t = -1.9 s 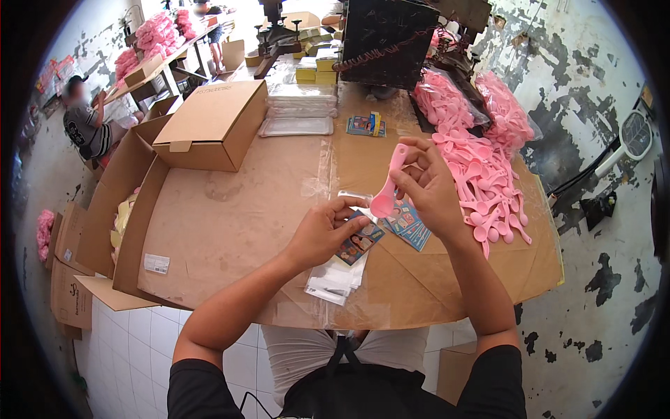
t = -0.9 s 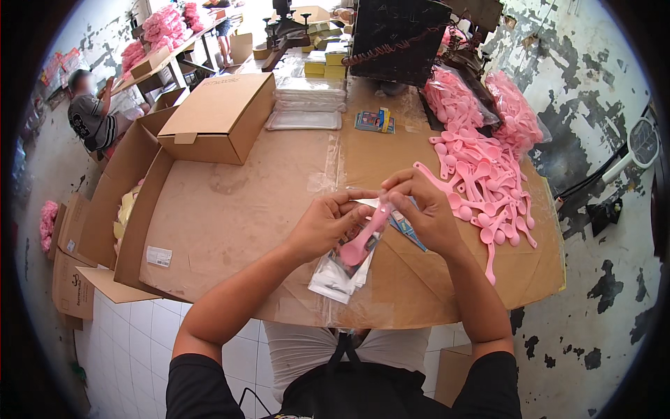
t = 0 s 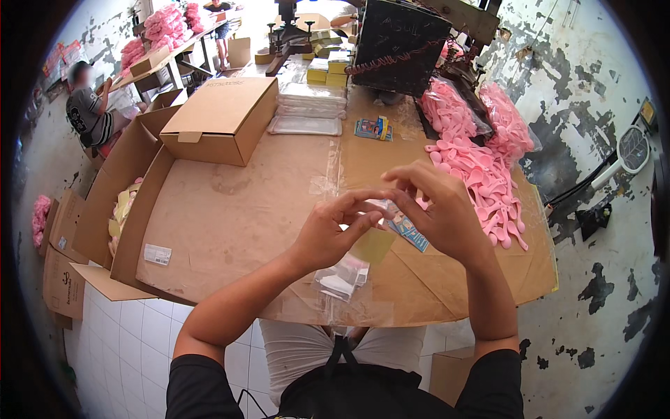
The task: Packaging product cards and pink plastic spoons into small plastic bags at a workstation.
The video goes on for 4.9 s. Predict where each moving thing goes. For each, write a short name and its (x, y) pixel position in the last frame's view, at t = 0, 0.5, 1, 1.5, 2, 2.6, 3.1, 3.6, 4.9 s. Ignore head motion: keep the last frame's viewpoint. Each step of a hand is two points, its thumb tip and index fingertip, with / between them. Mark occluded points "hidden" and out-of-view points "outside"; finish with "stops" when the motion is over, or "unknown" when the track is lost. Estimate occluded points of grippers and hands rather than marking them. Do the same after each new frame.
pink plastic spoon: (375, 225) (373, 219) (371, 213) (370, 210) (369, 208) (373, 210) (367, 202) (181, 167) hidden
blue product card with yellow back: (374, 244) (363, 257) (365, 237) (365, 234) (370, 233) (372, 235) (371, 226) (172, 162) hidden
small clear plastic bag: (375, 230) (364, 250) (366, 228) (365, 228) (370, 227) (373, 230) (371, 222) (171, 159) hidden
small clear plastic bag: hidden hidden hidden hidden hidden hidden hidden (346, 241) (358, 227)
left hand: (380, 222)/(383, 194) (372, 226)/(374, 198) (367, 197)/(371, 184) (361, 201)/(366, 201) (361, 204)/(367, 200) (351, 200)/(365, 203) (359, 204)/(365, 190) (168, 172)/(182, 159) (357, 205)/(361, 211)
right hand: (399, 195)/(398, 184) (386, 193)/(385, 182) (556, 211)/(562, 199) (384, 220)/(381, 198) (389, 205)/(385, 199) (396, 208)/(389, 208) (385, 223)/(381, 199) (397, 208)/(397, 196) (417, 204)/(418, 193)

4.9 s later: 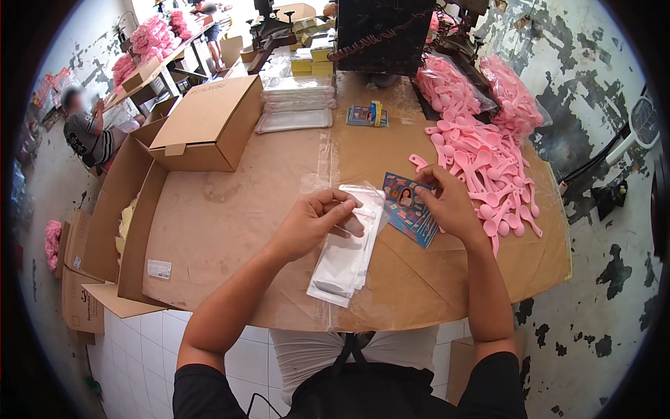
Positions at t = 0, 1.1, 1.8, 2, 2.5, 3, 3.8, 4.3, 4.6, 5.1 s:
pink plastic spoon: hidden hidden hidden (421, 179) (392, 198) (386, 199) (381, 213) hidden hidden hidden
blue product card with yellow back: (403, 195) (382, 221) (356, 241) (358, 242) (358, 253) stops
small clear plastic bag: (354, 225) (361, 234) (362, 228) (361, 232) (362, 245) (359, 244) (376, 216) (361, 236) (357, 250) (359, 234)
left hand: (349, 201)/(356, 207) (365, 225)/(366, 223) (358, 211)/(362, 209) (359, 214)/(363, 211) (368, 225)/(371, 217) (366, 219)/(370, 215) (361, 239)/(378, 198) (365, 221)/(368, 190) (364, 229)/(362, 196) (367, 226)/(369, 190)
right hand: (419, 193)/(419, 181) (394, 207)/(389, 187) (441, 180)/(439, 166) (420, 174)/(425, 157) (392, 195)/(399, 156) (393, 193)/(399, 160) (401, 194)/(402, 191) (383, 199)/(382, 178) (373, 201)/(369, 189) (387, 197)/(391, 186)

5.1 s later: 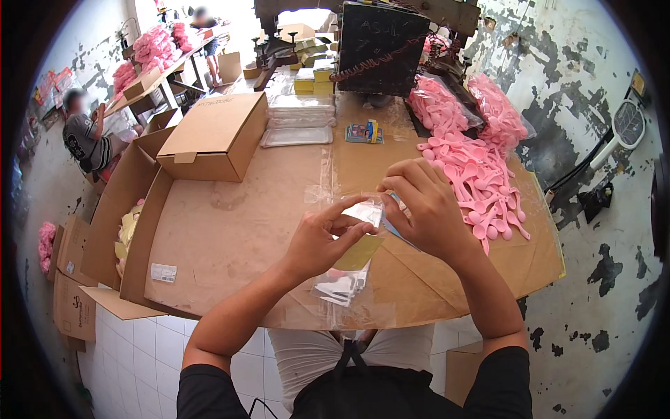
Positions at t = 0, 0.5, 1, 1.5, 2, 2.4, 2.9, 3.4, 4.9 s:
pink plastic spoon: hidden hidden (364, 211) (364, 210) (363, 210) (363, 265) (360, 266) (361, 252) hidden
blue product card with yellow back: (358, 252) (361, 259) (362, 234) (361, 242) (366, 234) (368, 236) (366, 238) (365, 226) hidden
small clear plastic bag: (361, 237) (361, 254) (362, 226) (361, 234) (366, 228) (368, 233) (366, 235) (365, 225) hidden
small clear plastic bag: hidden hidden hidden hidden hidden hidden hidden (342, 264) (351, 232)
left hand: (368, 230)/(369, 198) (369, 238)/(370, 202) (351, 205)/(358, 198) (353, 211)/(359, 213) (350, 211)/(358, 204) (347, 212)/(356, 206) (349, 212)/(357, 206) (347, 205)/(353, 192) (348, 219)/(343, 202)
right hand: (387, 202)/(389, 193) (380, 210)/(383, 198) (541, 188)/(540, 179) (395, 226)/(393, 205) (379, 209)/(372, 203) (386, 211)/(377, 207) (382, 215)/(375, 206) (379, 224)/(372, 206) (372, 219)/(373, 195)

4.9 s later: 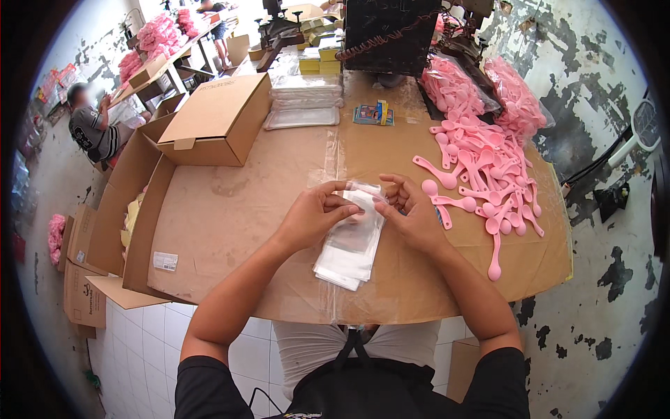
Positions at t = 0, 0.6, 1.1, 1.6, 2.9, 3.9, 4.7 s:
blue product card with yellow back: hidden (405, 201) (409, 199) (412, 208) (422, 220) (402, 188) (378, 184)
small clear plastic bag: (356, 220) (323, 177) (350, 214) (346, 222) (347, 231) (349, 231) (348, 221)
left hand: (353, 207)/(349, 188) (326, 180)/(330, 163) (356, 209)/(359, 188) (356, 215)/(361, 190) (358, 216)/(363, 198) (363, 209)/(365, 212) (354, 199)/(359, 200)
right hand: (378, 207)/(381, 181) (408, 198)/(415, 182) (421, 201)/(422, 190) (418, 229)/(415, 196) (437, 234)/(443, 215) (421, 171)/(424, 157) (404, 175)/(402, 165)

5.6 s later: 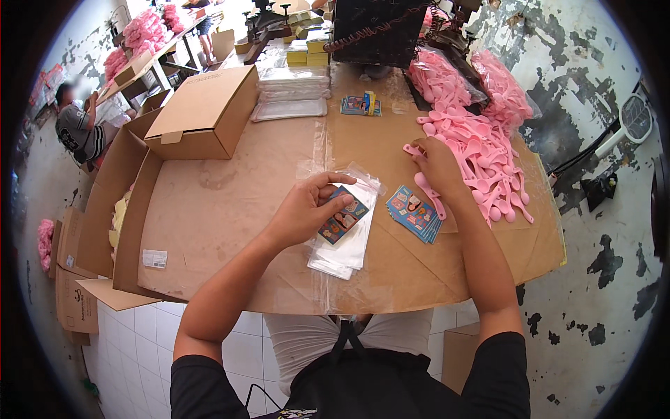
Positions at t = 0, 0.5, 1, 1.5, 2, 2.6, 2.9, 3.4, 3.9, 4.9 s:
pink plastic spoon: (417, 153) (373, 167) (366, 174) (346, 225) (327, 236) (329, 220) (330, 213) (331, 202) (326, 189) (352, 190)
blue product card with yellow back: (341, 216) (344, 215) (337, 227) (322, 253) (331, 240) (345, 221) (335, 240) (331, 225) (332, 221) (355, 219)
small clear plastic bag: (345, 208) (345, 211) (341, 216) (336, 234) (333, 233) (345, 201) (335, 226) (331, 214) (331, 210) (354, 209)
left hand: (349, 200)/(353, 185) (353, 200)/(356, 187) (352, 193)/(358, 182) (354, 201)/(370, 195) (333, 195)/(361, 197) (353, 197)/(352, 158) (346, 195)/(347, 166) (340, 188)/(343, 167) (328, 175)/(332, 164) (333, 180)/(338, 175)
right hand: (412, 151)/(414, 145) (384, 151)/(386, 123) (381, 163)/(386, 138) (371, 175)/(362, 173) (355, 190)/(350, 184) (365, 165)/(363, 156) (354, 177)/(344, 154) (442, 149)/(443, 152) (501, 172)/(506, 145) (366, 184)/(359, 181)

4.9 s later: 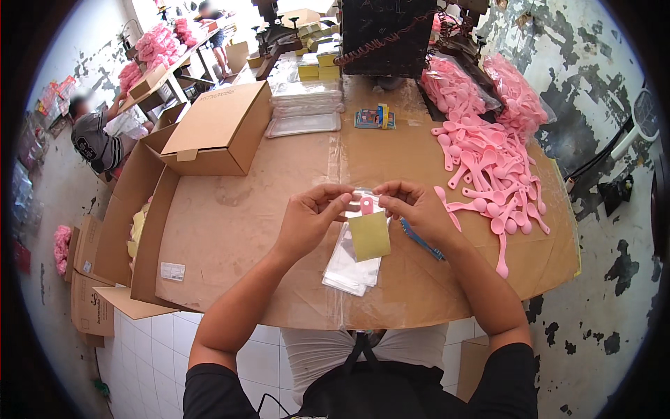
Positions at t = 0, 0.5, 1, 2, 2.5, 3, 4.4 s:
pink plastic spoon: (366, 207) (363, 218) (367, 209) (370, 209) (371, 209) (368, 193) hidden
blue product card with yellow back: (370, 236) (367, 246) (369, 237) (369, 238) (371, 237) (367, 220) hidden
small clear plastic bag: (351, 257) (351, 257) (351, 257) (351, 257) (351, 257) (351, 257) (345, 222)
left hand: (347, 197)/(353, 191) (331, 181)/(335, 177) (352, 206)/(357, 195) (351, 209)/(354, 202) (352, 208)/(350, 189) (348, 202)/(348, 183) (350, 209)/(351, 205)
right hand: (380, 201)/(374, 197) (377, 210)/(370, 206) (382, 203)/(377, 199) (384, 205)/(380, 201) (386, 204)/(380, 193) (380, 211)/(373, 189) (382, 223)/(381, 216)

